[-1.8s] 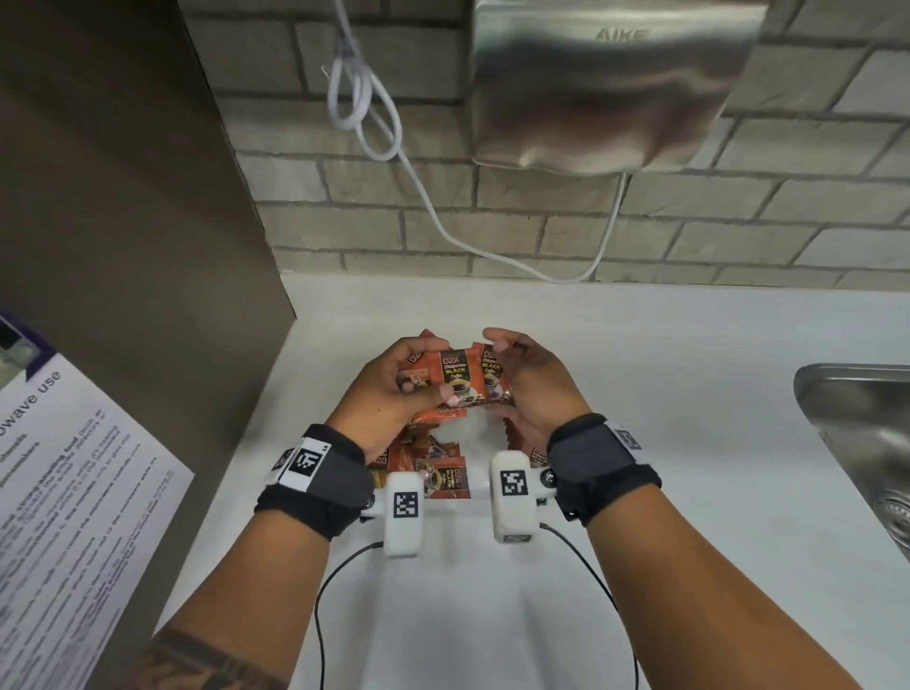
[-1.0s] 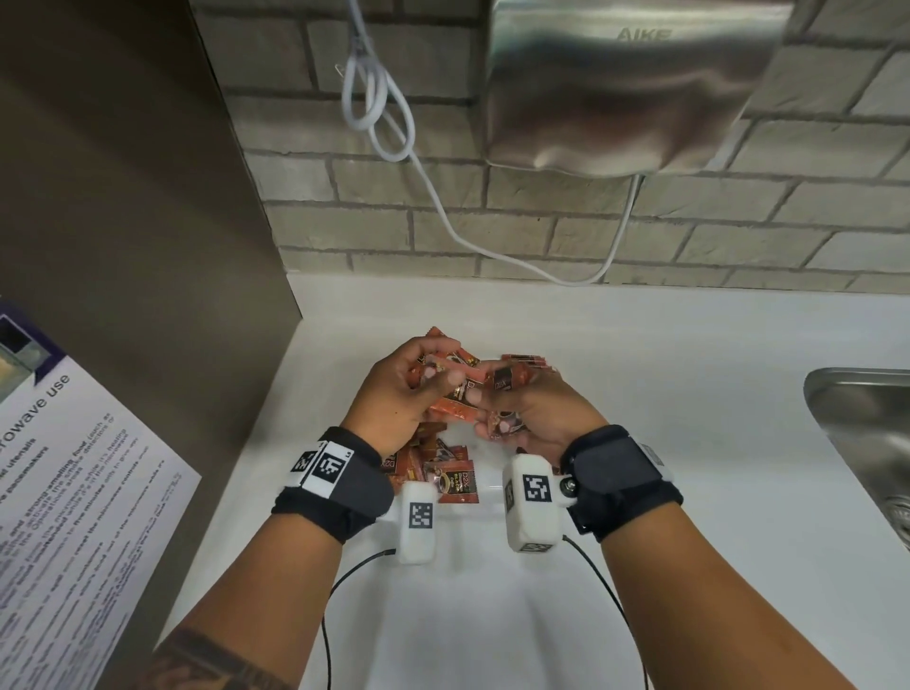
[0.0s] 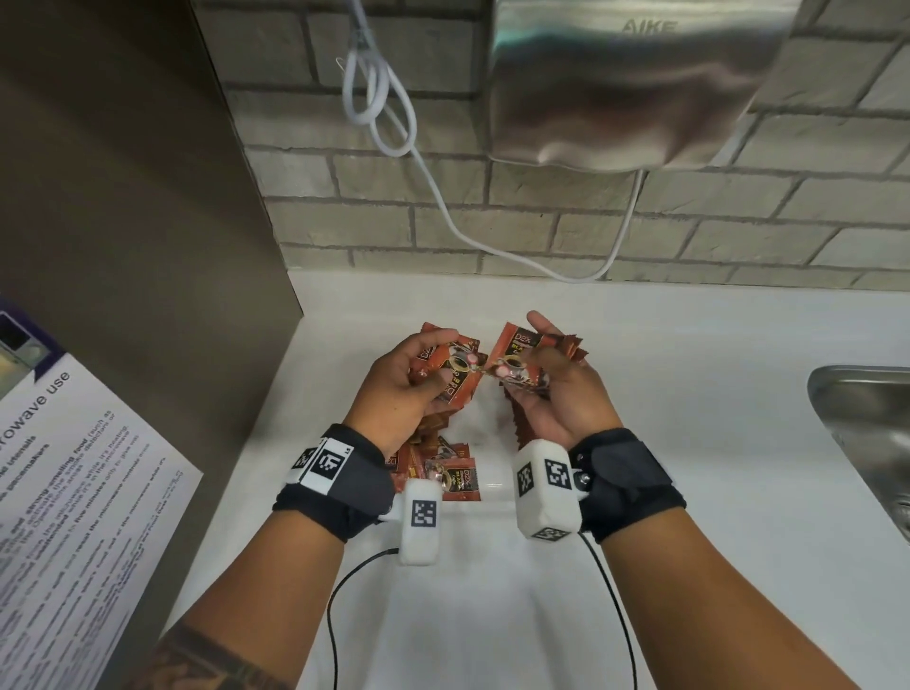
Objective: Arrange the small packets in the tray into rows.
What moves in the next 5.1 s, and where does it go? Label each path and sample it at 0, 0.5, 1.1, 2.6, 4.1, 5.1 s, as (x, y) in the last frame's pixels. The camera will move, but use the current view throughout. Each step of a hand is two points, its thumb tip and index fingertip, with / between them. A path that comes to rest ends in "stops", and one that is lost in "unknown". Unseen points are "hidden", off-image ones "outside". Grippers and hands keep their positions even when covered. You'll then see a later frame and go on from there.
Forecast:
bunch of orange coffee packets: (449, 366) (455, 375) (452, 394) (438, 379) (423, 354) (481, 397)
small stack of orange coffee packets: (529, 356) (522, 364) (502, 394) (515, 381) (516, 397) (488, 398)
left hand: (449, 375)/(460, 338) (468, 385)/(471, 344) (482, 386)/(469, 367) (453, 377)/(453, 344) (433, 349)/(433, 334) (493, 433)/(518, 351)
right hand: (522, 357)/(523, 319) (483, 358)/(487, 335) (459, 433)/(455, 401) (491, 368)/(490, 346) (493, 405)/(473, 367) (460, 381)/(454, 370)

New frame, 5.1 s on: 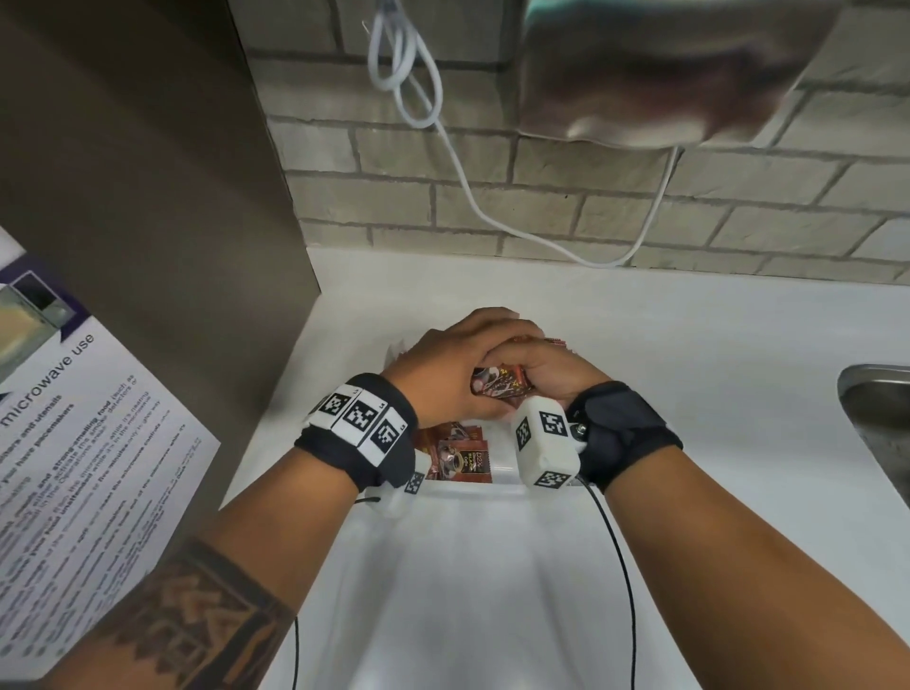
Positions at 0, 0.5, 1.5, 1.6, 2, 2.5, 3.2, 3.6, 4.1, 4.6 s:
bunch of orange coffee packets: (498, 378) (487, 355) (472, 334) (475, 336) (474, 341) (474, 341) (477, 397) (487, 388) (490, 387) (478, 347)
orange coffee packet: hidden hidden hidden hidden (489, 331) (493, 333) (499, 347) stops
left hand: (508, 415)/(538, 333) (484, 384)/(510, 327) (497, 332)/(504, 315) (503, 342)/(507, 320) (493, 362)/(503, 331) (500, 358)/(502, 322) (502, 388)/(493, 402) (507, 387)/(506, 401) (507, 379)/(499, 391) (497, 374)/(501, 360)
right hand: (477, 361)/(472, 350) (465, 355)/(462, 346) (491, 310)/(500, 300) (486, 321)/(491, 305) (493, 319)/(497, 313) (500, 321)/(496, 314) (511, 330)/(509, 337) (513, 336)/(510, 341) (508, 324)/(505, 318) (495, 336)/(496, 332)

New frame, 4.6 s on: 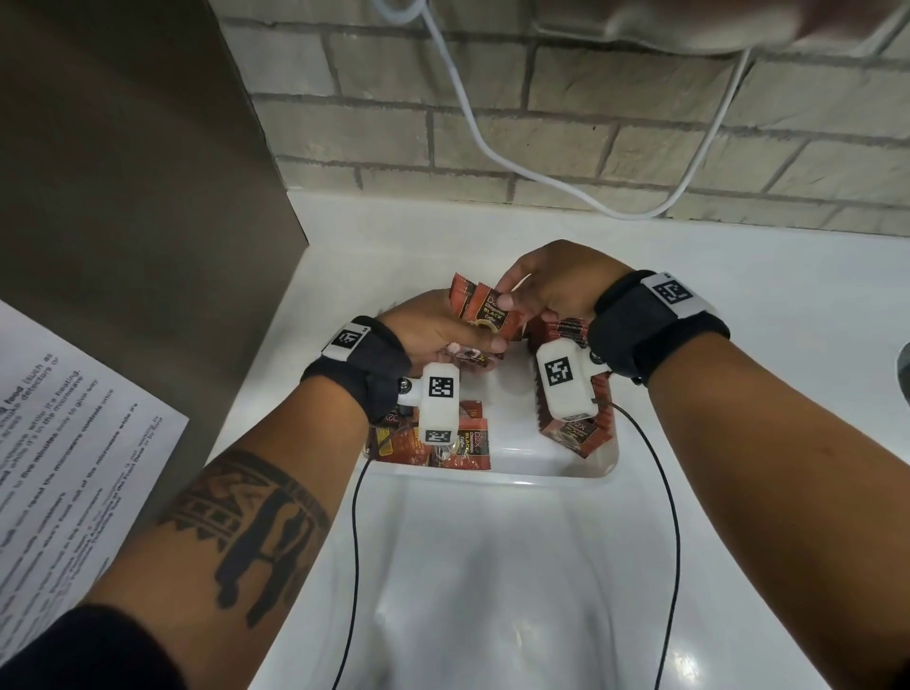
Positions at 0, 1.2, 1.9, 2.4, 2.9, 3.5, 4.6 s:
bunch of orange coffee packets: (478, 316) (488, 364) (494, 361) (487, 326) (485, 312) (490, 376) (493, 332)
left hand: (499, 349)/(505, 331) (506, 366)/(499, 376) (508, 370)/(501, 379) (524, 343)/(499, 347) (506, 351)/(509, 333) (518, 374)/(491, 377) (508, 349)/(507, 355)
right hand: (499, 304)/(500, 298) (515, 299)/(513, 301) (522, 291)/(509, 292) (495, 310)/(511, 315) (507, 295)/(508, 294) (517, 308)/(527, 315) (501, 295)/(511, 299)

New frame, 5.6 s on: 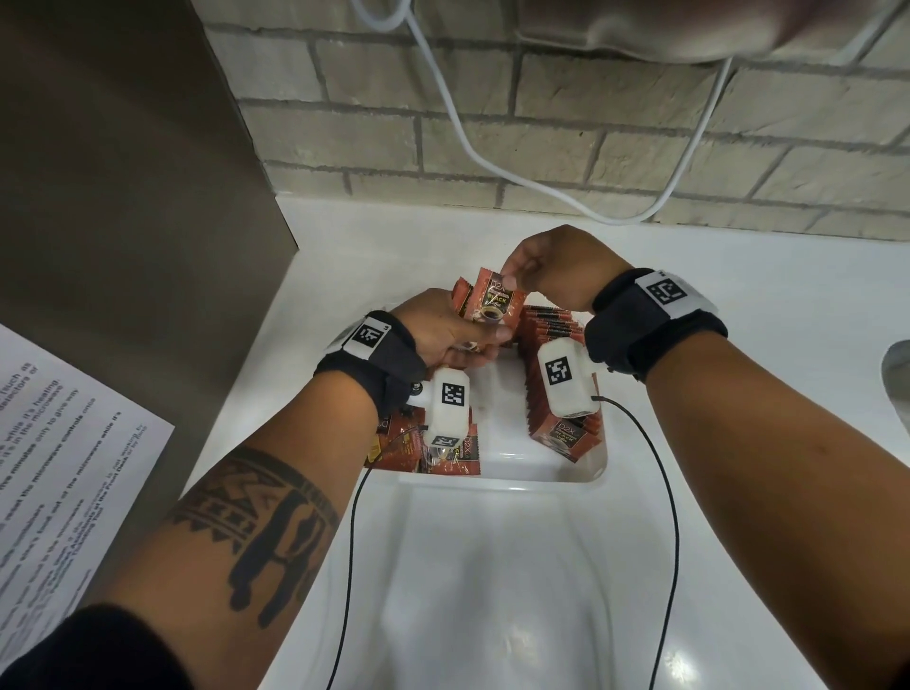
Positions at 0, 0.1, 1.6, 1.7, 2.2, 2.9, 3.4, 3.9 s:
bunch of orange coffee packets: (468, 306) (459, 323) (480, 347) (480, 331) (478, 320) (482, 372) (482, 376) (479, 379)
orange coffee packet: (495, 300) (500, 303) (495, 320) hidden hidden hidden hidden hidden
left hand: (507, 335)/(502, 327) (497, 340)/(477, 344) (516, 369)/(489, 369) (507, 345)/(490, 351) (503, 343)/(508, 324) (514, 388)/(482, 386) (512, 371)/(486, 381) (520, 375)/(491, 376)
right hand: (508, 281)/(505, 279) (517, 279)/(511, 278) (510, 290)/(500, 296) (491, 297)/(498, 301) (497, 310)/(498, 300) (511, 305)/(508, 314) (516, 317)/(499, 329) (501, 321)/(495, 316)

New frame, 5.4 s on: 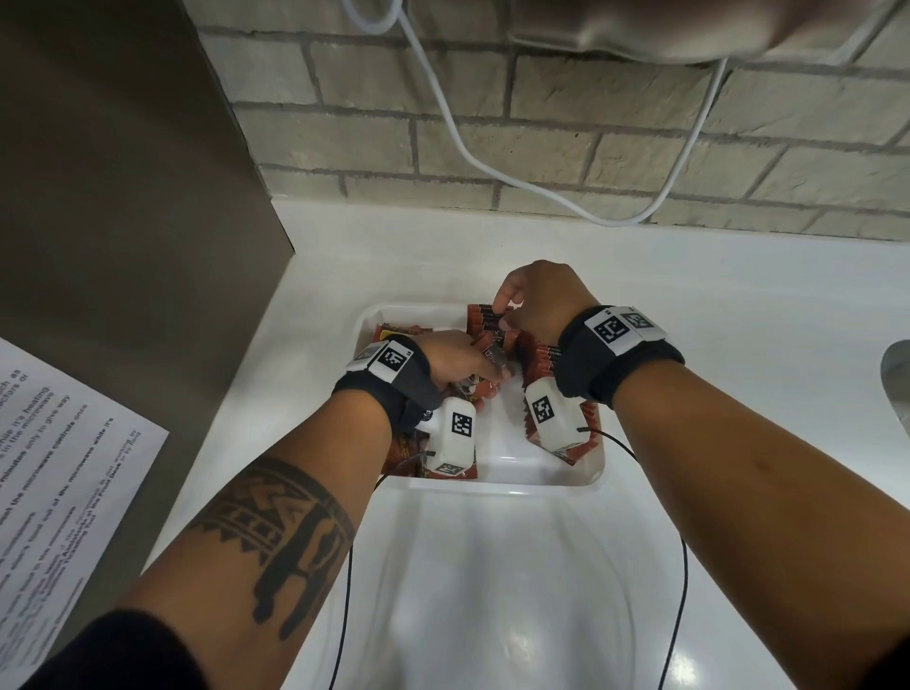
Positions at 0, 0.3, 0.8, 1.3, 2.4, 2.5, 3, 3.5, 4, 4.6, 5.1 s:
bunch of orange coffee packets: (482, 374) (478, 350) (479, 335) (475, 326) (484, 378) (483, 378) (479, 373) (480, 332) (464, 373) (484, 383) (485, 382)
left hand: (515, 378)/(495, 385) (490, 371)/(494, 371) (501, 337)/(507, 331) (500, 351)/(507, 325) (504, 380)/(490, 386) (505, 379)/(488, 386) (510, 379)/(491, 387) (502, 359)/(512, 343) (479, 399)/(452, 404) (512, 390)/(492, 400) (517, 387)/(498, 395)
right hand: (505, 323)/(497, 315) (492, 324)/(501, 321) (496, 320)/(494, 311) (494, 308)/(495, 301) (510, 319)/(493, 327) (507, 322)/(492, 327) (507, 310)/(500, 313) (493, 319)/(497, 314) (516, 316)/(508, 319) (517, 327)/(502, 338) (512, 330)/(497, 333)

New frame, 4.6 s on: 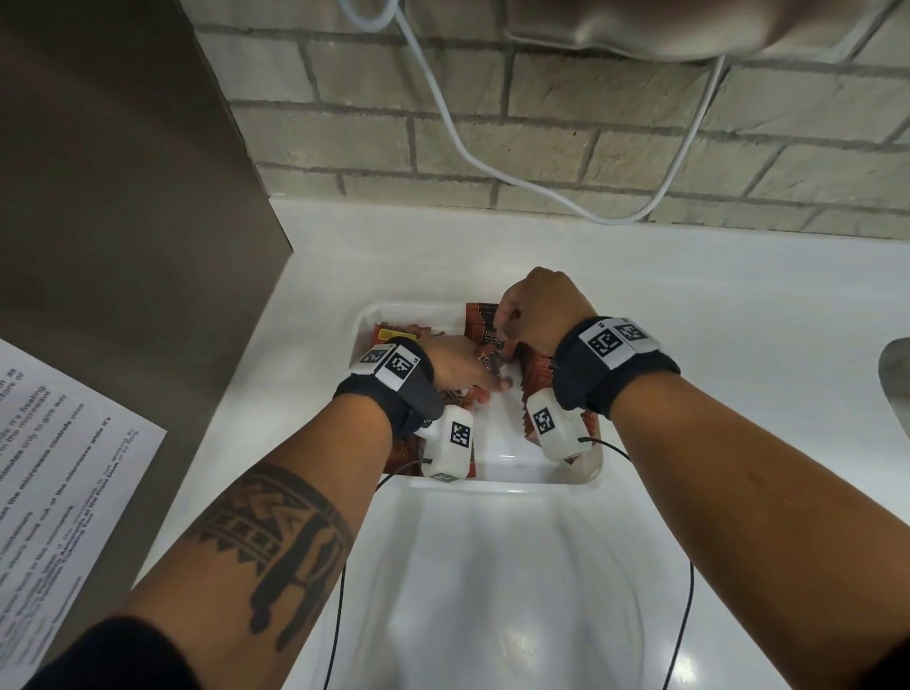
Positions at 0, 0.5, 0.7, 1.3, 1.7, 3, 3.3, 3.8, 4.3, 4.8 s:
orange coffee packet: hidden hidden hidden (479, 314) (492, 333) (490, 334) (493, 341) stops
orange coffee packet: (458, 462) (458, 462) (458, 462) (458, 462) (458, 462) (458, 462) (458, 462) (458, 462) (424, 467) (437, 457)
left hand: (511, 389)/(490, 398) (516, 385)/(496, 393) (515, 384)/(497, 389) (497, 359)/(508, 350) (468, 383)/(453, 393) (495, 383)/(501, 366) (484, 378)/(473, 386) (418, 381)/(438, 385) (412, 381)/(440, 381) (416, 411)/(436, 386)
right hand: (515, 326)/(500, 336) (510, 328)/(495, 332) (507, 324)/(495, 324) (497, 290)/(497, 294) (518, 299)/(507, 310) (508, 336)/(502, 334) (510, 317)/(504, 322) (436, 430)/(457, 414) (422, 439)/(443, 422) (446, 406)/(462, 413)

